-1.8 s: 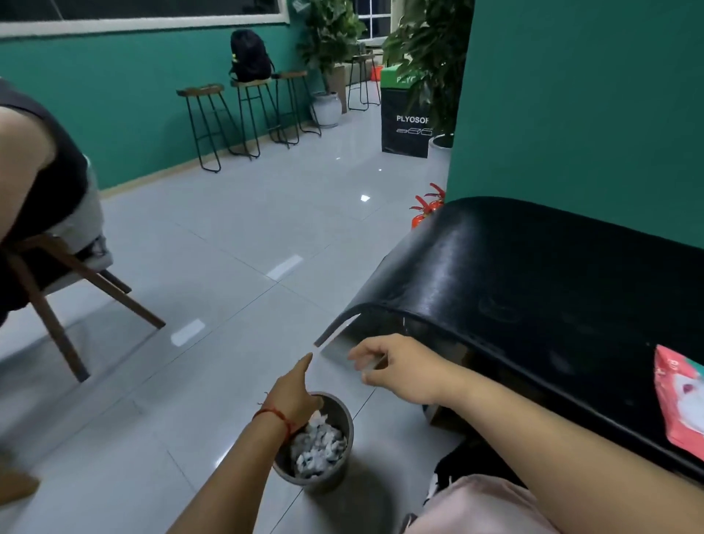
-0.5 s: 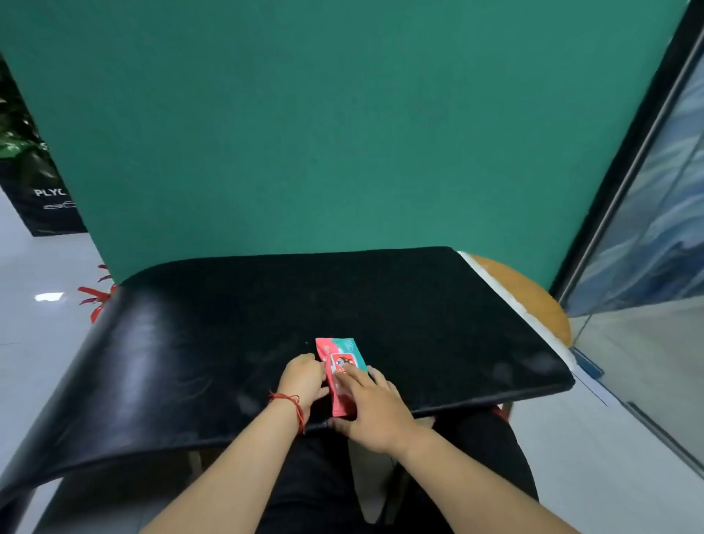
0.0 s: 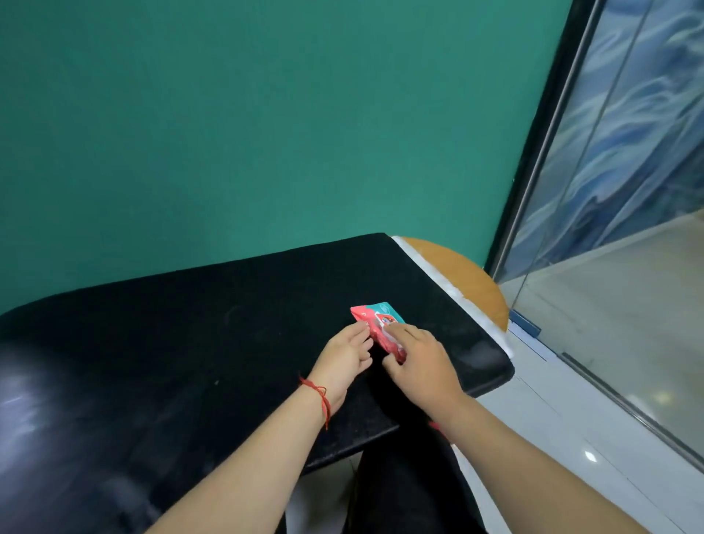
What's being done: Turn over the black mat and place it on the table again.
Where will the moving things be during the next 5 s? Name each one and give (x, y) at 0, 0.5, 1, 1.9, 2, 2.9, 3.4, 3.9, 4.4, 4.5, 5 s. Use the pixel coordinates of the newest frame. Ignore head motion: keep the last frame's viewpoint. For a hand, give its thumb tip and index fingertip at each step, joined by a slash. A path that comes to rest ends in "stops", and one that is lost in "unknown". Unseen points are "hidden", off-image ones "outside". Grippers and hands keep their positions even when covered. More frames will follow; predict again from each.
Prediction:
pink and teal wipes pack: (382, 326) (464, 278) (457, 280) (467, 278) stops
black mat: (209, 374) (209, 374) (209, 374) (221, 383) (202, 387) (36, 265) outside (21, 252) (117, 293) (137, 319) (178, 392)
left hand: (361, 364)/(365, 329) (375, 359)/(376, 329) (394, 345)/(387, 317) (234, 516)/(199, 442) (202, 533)/(165, 460) outside unknown
right hand: (389, 362)/(387, 330) (470, 284)/(469, 271) (471, 278)/(468, 270) (275, 511)/(260, 436) (266, 530)/(244, 448) (75, 234)/(124, 215) outside outside (126, 106)/(132, 81) (159, 186)/(168, 161) (228, 333)/(245, 306)

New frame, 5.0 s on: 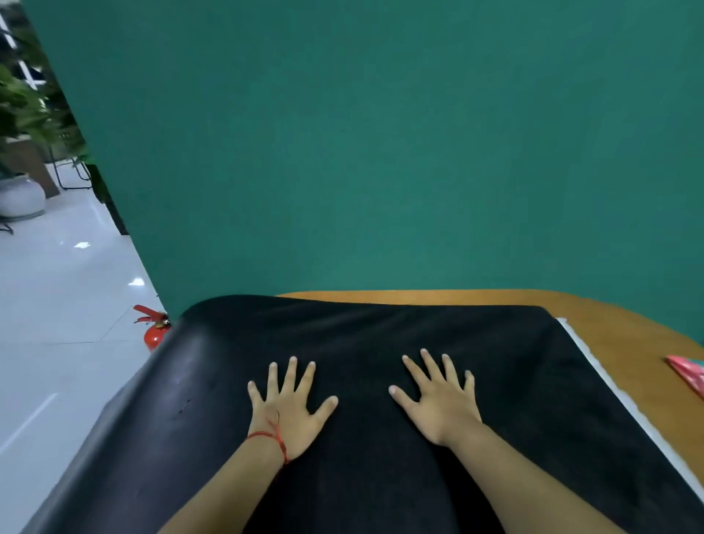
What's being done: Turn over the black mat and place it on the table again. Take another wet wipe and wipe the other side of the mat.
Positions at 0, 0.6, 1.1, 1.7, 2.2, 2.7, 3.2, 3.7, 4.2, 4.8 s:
pink and teal wipes pack: (692, 374) (692, 374) (692, 374) (692, 374) (692, 374) (692, 374) outside (680, 383) (672, 382) (681, 379)
black mat: (319, 424) (324, 453) (338, 519) (331, 504) (348, 433) (356, 423) (325, 396) stops
left hand: (333, 397)/(310, 361) (338, 428)/(343, 397) outside outside outside/(357, 504) outside/(452, 461) (536, 440)/(523, 412) (529, 437)/(521, 413) stops
right hand: (394, 386)/(409, 353) (422, 409)/(426, 380) outside outside outside/(472, 490) (617, 456)/(602, 444) outside outside outside outside

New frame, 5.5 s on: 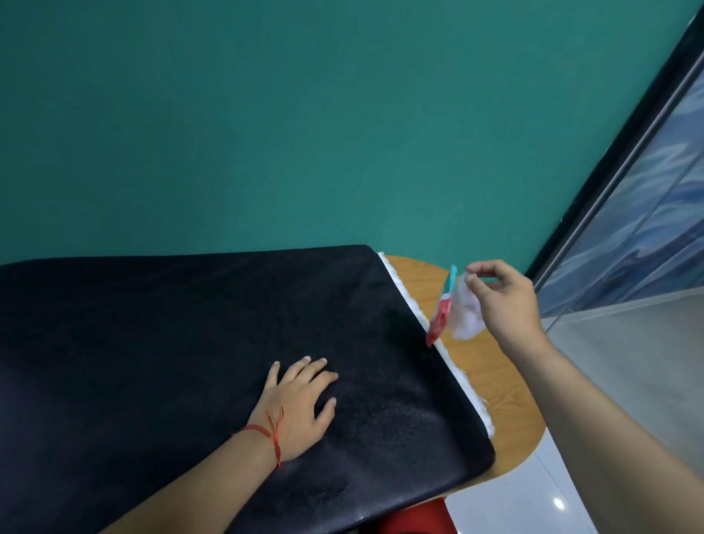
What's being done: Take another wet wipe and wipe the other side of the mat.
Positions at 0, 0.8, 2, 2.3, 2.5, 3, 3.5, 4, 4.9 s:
pink and teal wipes pack: (442, 308) (224, 470) (201, 481) (214, 463) (223, 457) (245, 447) (247, 466) (307, 384) (465, 330)
white wet wipe: (466, 308) (252, 380) (309, 321) (303, 350) (303, 367) (295, 419) (307, 432) (381, 438) (471, 405)
left hand: (334, 397)/(337, 375) (145, 478)/(171, 466) (106, 481)/(132, 490) (137, 507)/(180, 502) (150, 487)/(183, 466) (217, 470)/(206, 421) (238, 526)/(233, 455) (294, 427)/(287, 391) (360, 423)/(357, 394)
right hand: (472, 276)/(469, 273) (258, 317)/(253, 310) (318, 256)/(321, 243) (326, 272)/(329, 258) (319, 294)/(320, 281) (303, 352)/(299, 341) (305, 373)/(299, 364) (333, 379)/(355, 367) (485, 365)/(479, 372)

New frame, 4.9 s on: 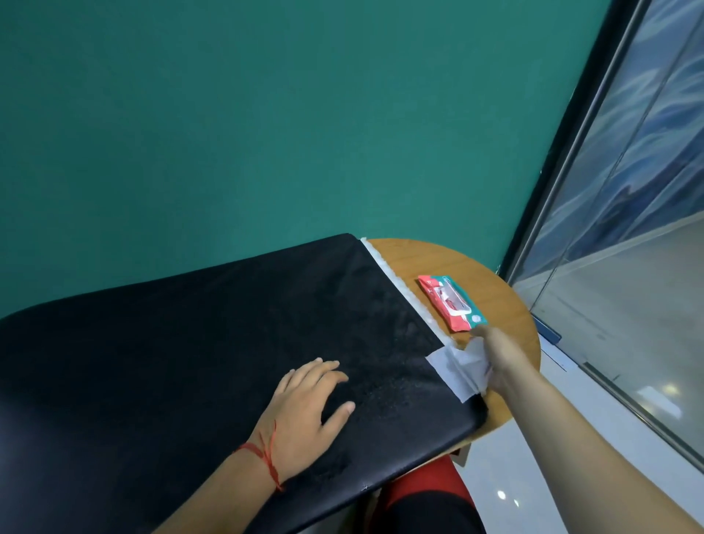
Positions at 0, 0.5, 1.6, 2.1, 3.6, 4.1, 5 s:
white wet wipe: (461, 369) (382, 350) (354, 332) (335, 337) (329, 333) (325, 317) (327, 294)
left hand: (351, 402)/(347, 377) (379, 353)/(378, 340) (312, 327)/(305, 319) (241, 344)/(236, 330) (243, 348)/(238, 338) stops
right hand: (468, 329)/(466, 336) (387, 297)/(382, 270) (398, 301)/(393, 291) (327, 349)/(322, 344) (332, 310)/(352, 291) (293, 321)/(321, 293) (291, 301)/(315, 278)

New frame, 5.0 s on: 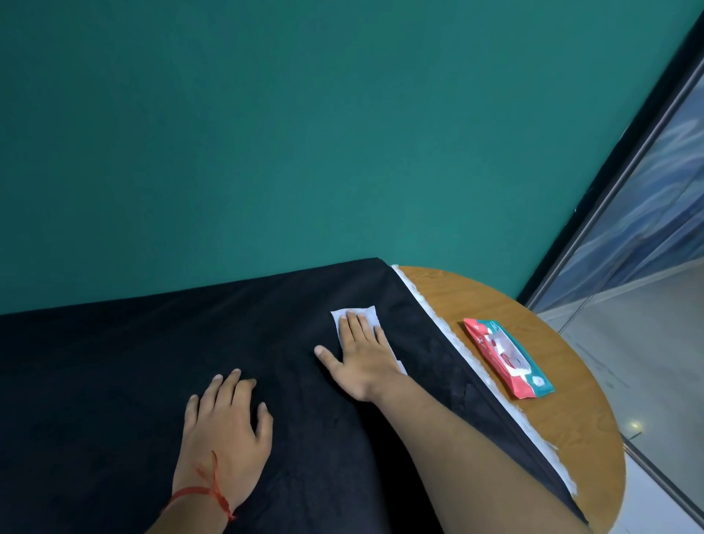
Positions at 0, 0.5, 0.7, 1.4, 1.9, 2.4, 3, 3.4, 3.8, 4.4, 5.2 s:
white wet wipe: (363, 337) (331, 288) (326, 280) (380, 271) (378, 274) (352, 279) (285, 305) (283, 352) (296, 425) outside (343, 335)
left hand: (259, 407)/(252, 391) (261, 409)/(252, 398) (260, 411)/(252, 397) (263, 409)/(257, 394) (259, 410)/(254, 395) (260, 410)/(255, 395) (260, 409)/(254, 391) (254, 412)/(248, 388) (216, 421)/(221, 395) stops
right hand: (321, 346)/(347, 313) (300, 303)/(316, 276) (303, 294)/(309, 271) (353, 272)/(367, 256) (346, 278)/(365, 259) (316, 287)/(338, 265) (245, 329)/(261, 294) (250, 384)/(252, 345) (268, 494)/(260, 426) outside (323, 351)/(322, 322)

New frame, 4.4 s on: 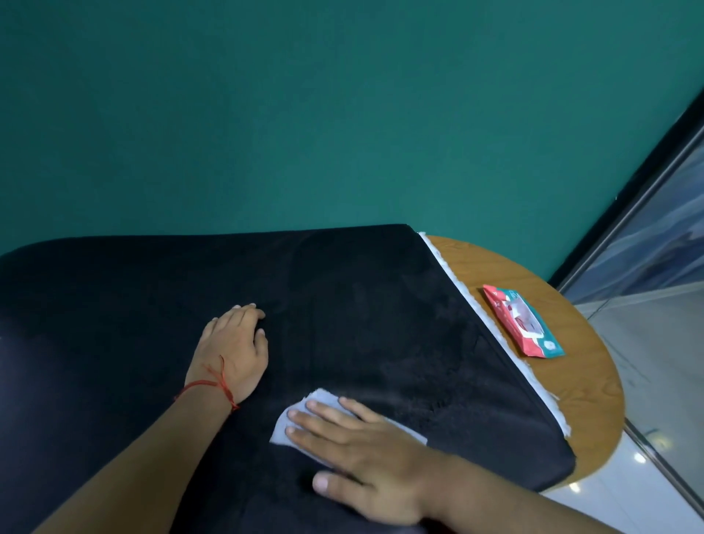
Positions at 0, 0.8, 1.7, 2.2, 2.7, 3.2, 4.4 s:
white wet wipe: (330, 425) (369, 282) (428, 266) (439, 292) (432, 335) (386, 410) (400, 486)
right hand: (317, 473)/(294, 420) (349, 292)/(351, 270) (401, 265)/(417, 252) (413, 297)/(427, 279) (402, 353)/(413, 319) (351, 469)/(357, 394) (409, 458)/(387, 428)

